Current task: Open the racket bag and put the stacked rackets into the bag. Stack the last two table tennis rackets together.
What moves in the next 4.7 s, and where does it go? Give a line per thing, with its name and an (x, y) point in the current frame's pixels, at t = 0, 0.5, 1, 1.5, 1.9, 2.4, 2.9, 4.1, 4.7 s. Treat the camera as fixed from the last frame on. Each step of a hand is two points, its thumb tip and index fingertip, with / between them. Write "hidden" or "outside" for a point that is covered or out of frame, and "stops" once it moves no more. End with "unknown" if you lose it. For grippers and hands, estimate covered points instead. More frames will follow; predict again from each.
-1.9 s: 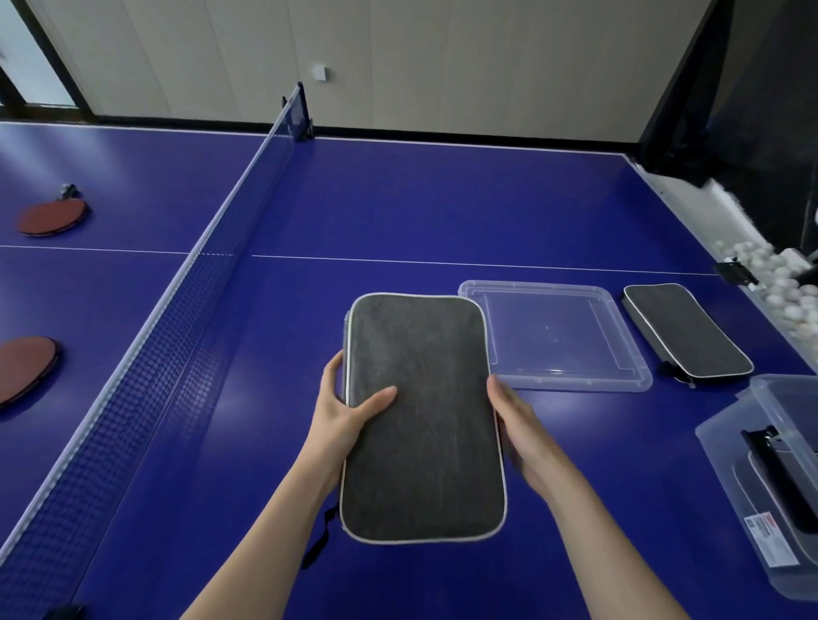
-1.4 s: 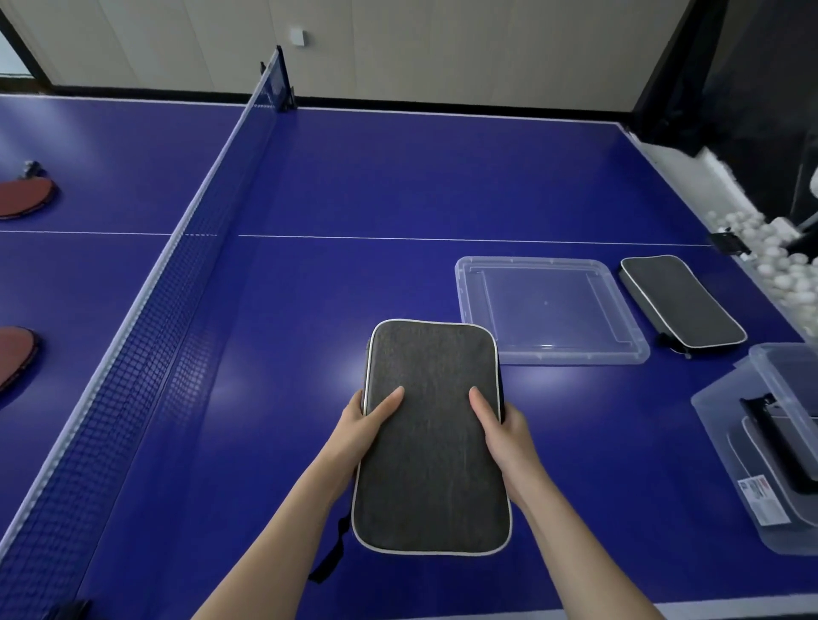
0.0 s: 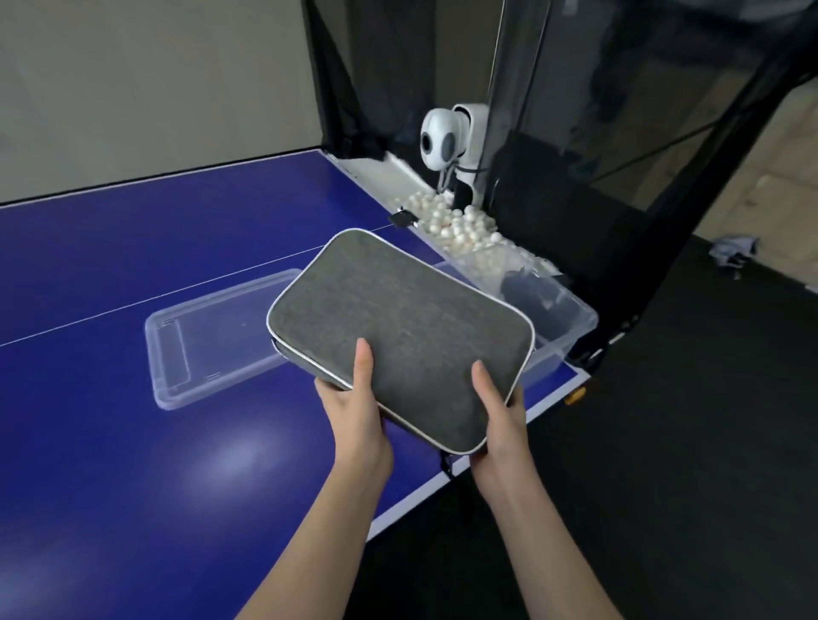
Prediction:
gray racket bag with white piping: (401, 337) (489, 276) (491, 280) (480, 323) (479, 337) (481, 337) (486, 330) hidden hidden
left hand: (366, 339)/(350, 347) (410, 259)/(415, 274) (432, 297)/(430, 308) (451, 341)/(426, 356) (449, 358)/(423, 375) (450, 357)/(419, 373) (447, 317)/(417, 305) outside outside
right hand: (471, 366)/(485, 353) (552, 274)/(540, 274) (531, 258)/(523, 264) (502, 304)/(500, 310) (502, 316)/(503, 319) (505, 318)/(505, 318) (499, 293)/(498, 273) outside/(160, 598) outside

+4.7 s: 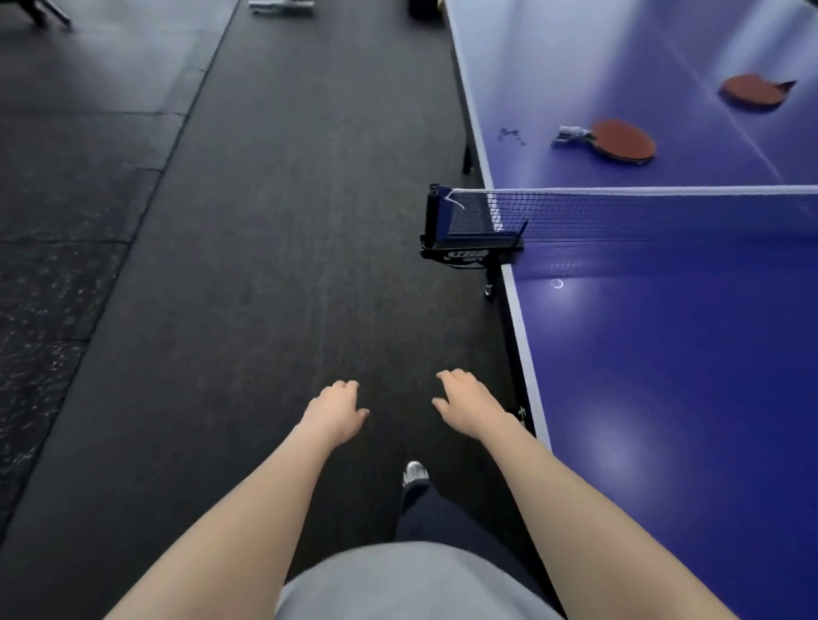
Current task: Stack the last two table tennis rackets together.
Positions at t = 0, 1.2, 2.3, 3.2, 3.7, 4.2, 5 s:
red racket with blue-white wrapped handle: (619, 141) (619, 141) (619, 141) (615, 140) (606, 109) (557, 50) outside
left hand: (367, 406)/(353, 384) (318, 152)/(316, 148) (478, 79)/(489, 77) (521, 88)/(528, 85) (517, 99)/(530, 88) (473, 62)/(479, 52) (357, 37)/(354, 44)
right hand: (433, 395)/(439, 371) (374, 167)/(387, 166) (508, 118)/(518, 132) (573, 132)/(572, 143) (563, 105)/(562, 114) (522, 61)/(523, 66) (399, 10)/(403, 15)

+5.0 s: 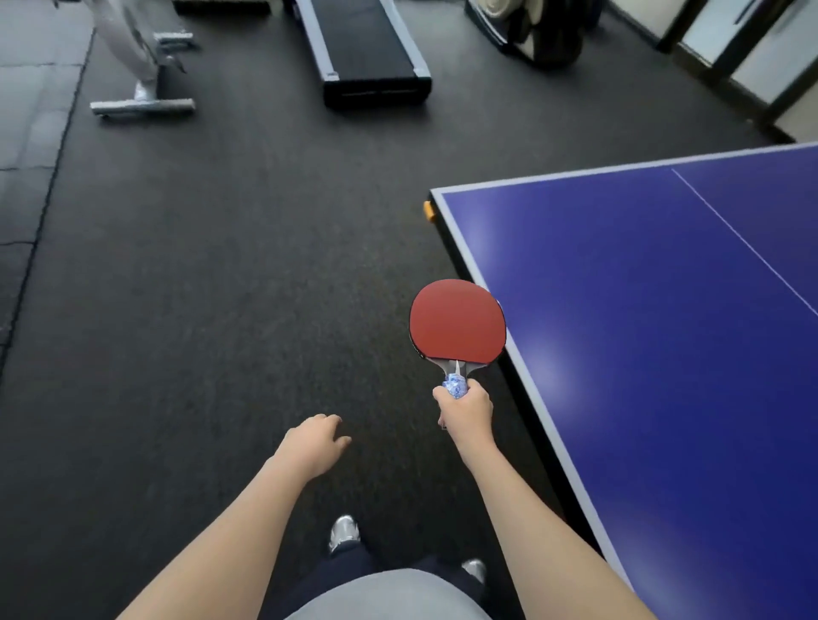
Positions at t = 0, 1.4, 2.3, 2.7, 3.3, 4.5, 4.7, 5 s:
red racket with blue-white wrapped handle: (458, 326) (420, 93) (571, 77) (648, 94) (729, 135) outside outside outside
left hand: (348, 433)/(337, 419) (351, 126)/(346, 125) (487, 77)/(488, 80) (572, 81)/(576, 87) (680, 112)/(687, 122) outside outside outside
right hand: (439, 392)/(447, 396) (402, 116)/(407, 124) (536, 80)/(534, 86) (607, 89)/(604, 95) (685, 127)/(682, 128) (784, 231)/(783, 225) (798, 251)/(797, 246) (800, 269)/(798, 266)

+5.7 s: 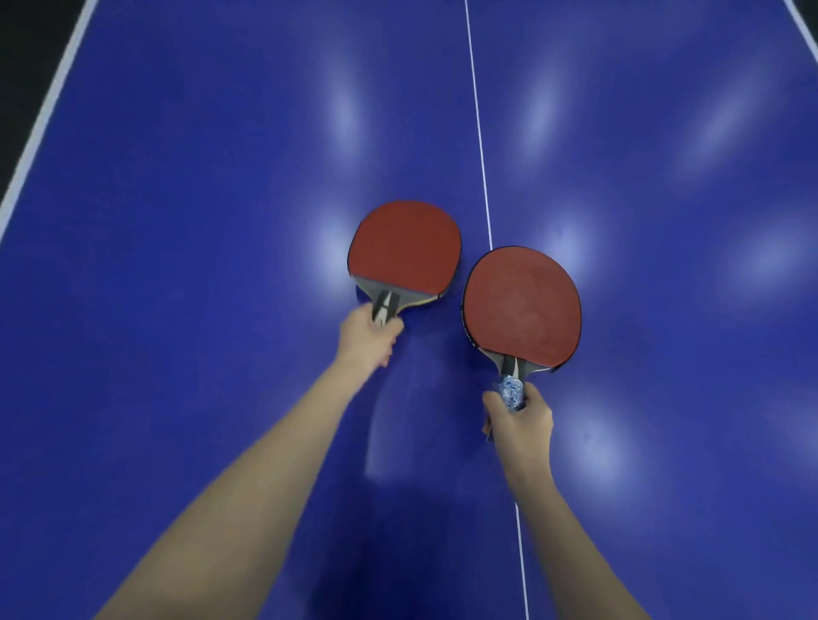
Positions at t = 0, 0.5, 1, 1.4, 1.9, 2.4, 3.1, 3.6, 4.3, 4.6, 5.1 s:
red racket with blue-white wrapped handle: (521, 311) (459, 452) (402, 463) (389, 467) (385, 468) (384, 467) (412, 533) outside outside outside outside
red racket with black-and-white handle: (404, 254) (361, 454) (335, 483) (329, 492) (371, 477) (376, 474) (403, 534) outside outside outside outside
left hand: (394, 324)/(387, 329) (393, 553)/(388, 556) (356, 552)/(407, 561) (354, 555)/(406, 555) (397, 550)/(410, 560) (400, 556)/(395, 563) outside outside outside outside outside
right hand: (489, 398)/(502, 406) (443, 577)/(457, 586) (391, 581)/(407, 591) (366, 568)/(405, 546) (411, 571)/(401, 574) (427, 480)/(428, 487) (444, 562)/(452, 541) outside outside outside outside

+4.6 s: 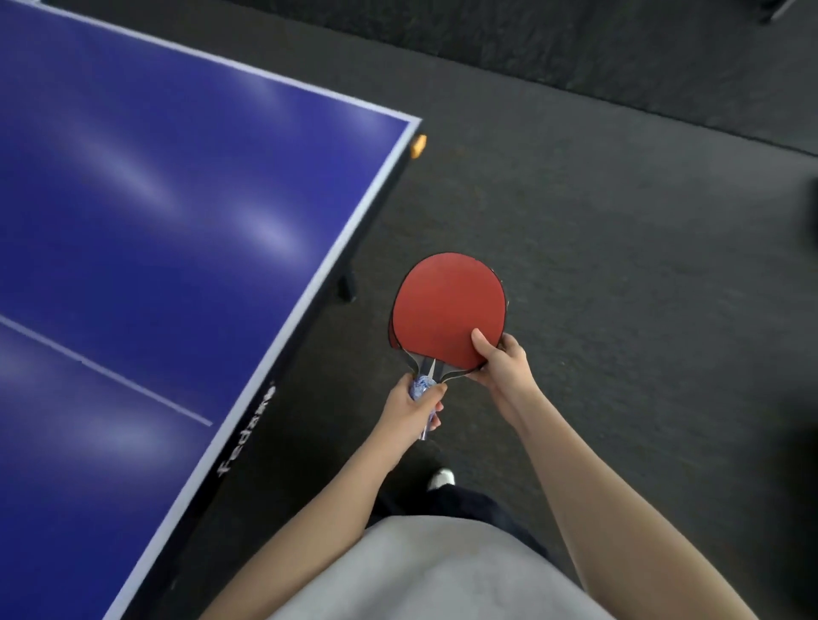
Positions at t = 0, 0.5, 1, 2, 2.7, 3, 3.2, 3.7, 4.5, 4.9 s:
red racket with blue-white wrapped handle: (447, 314) (563, 246) (583, 123) outside outside outside outside outside outside outside
red racket with black-and-white handle: (441, 320) (555, 251) (576, 130) outside outside outside outside outside outside outside
left hand: (442, 385)/(436, 385) (541, 312)/(532, 310) (570, 183)/(561, 185) (508, 25)/(505, 34) outside outside outside outside outside outside
right hand: (472, 331)/(480, 332) (575, 272)/(576, 278) (597, 148)/(597, 163) outside/(503, 7) outside outside outside outside outside outside

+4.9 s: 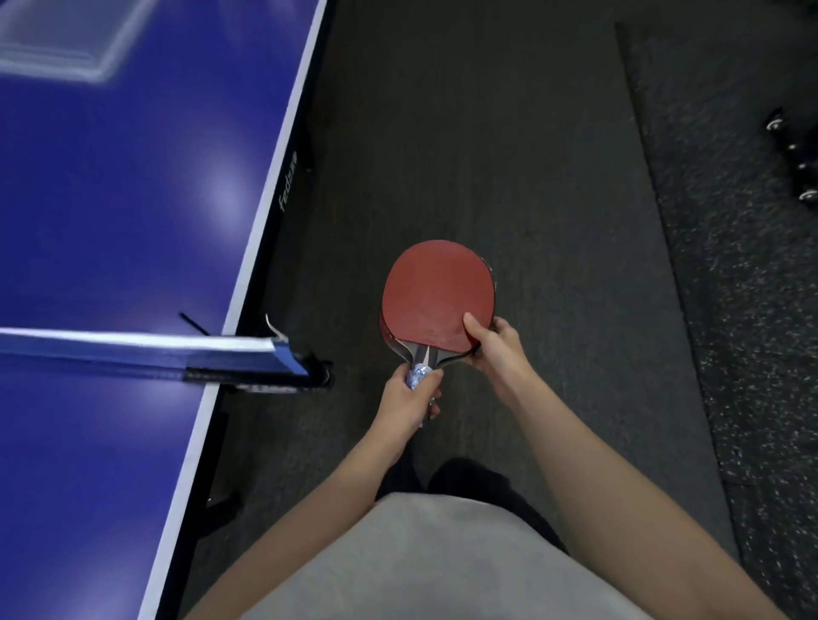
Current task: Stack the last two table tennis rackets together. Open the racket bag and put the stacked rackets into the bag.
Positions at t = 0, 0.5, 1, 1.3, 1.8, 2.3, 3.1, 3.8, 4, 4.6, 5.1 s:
red racket with blue-white wrapped handle: (437, 299) (359, 173) (221, 180) (135, 230) (96, 272) (102, 274) (102, 275) (105, 279) (105, 279) (105, 279) hidden
red racket with black-and-white handle: (432, 306) (357, 183) (225, 191) (144, 240) (107, 280) (114, 281) (112, 282) (117, 286) (117, 286) (117, 286) hidden
left hand: (437, 367)/(433, 371) (381, 228)/(378, 235) (277, 199)/(282, 210) (203, 236)/(208, 241) (156, 265)/(168, 271) (158, 268)/(160, 300) (156, 263)/(134, 314) (184, 211)/(162, 214) (197, 186)/(182, 190) (296, 66)/(284, 73) outside
right hand: (464, 313)/(470, 313) (385, 180)/(391, 188) (243, 164)/(250, 172) (156, 209)/(164, 213) (114, 249)/(131, 252) (120, 249)/(130, 239) (146, 246)/(146, 242) (203, 173)/(186, 168) (225, 144)/(210, 137) (336, 20)/(327, 16) outside

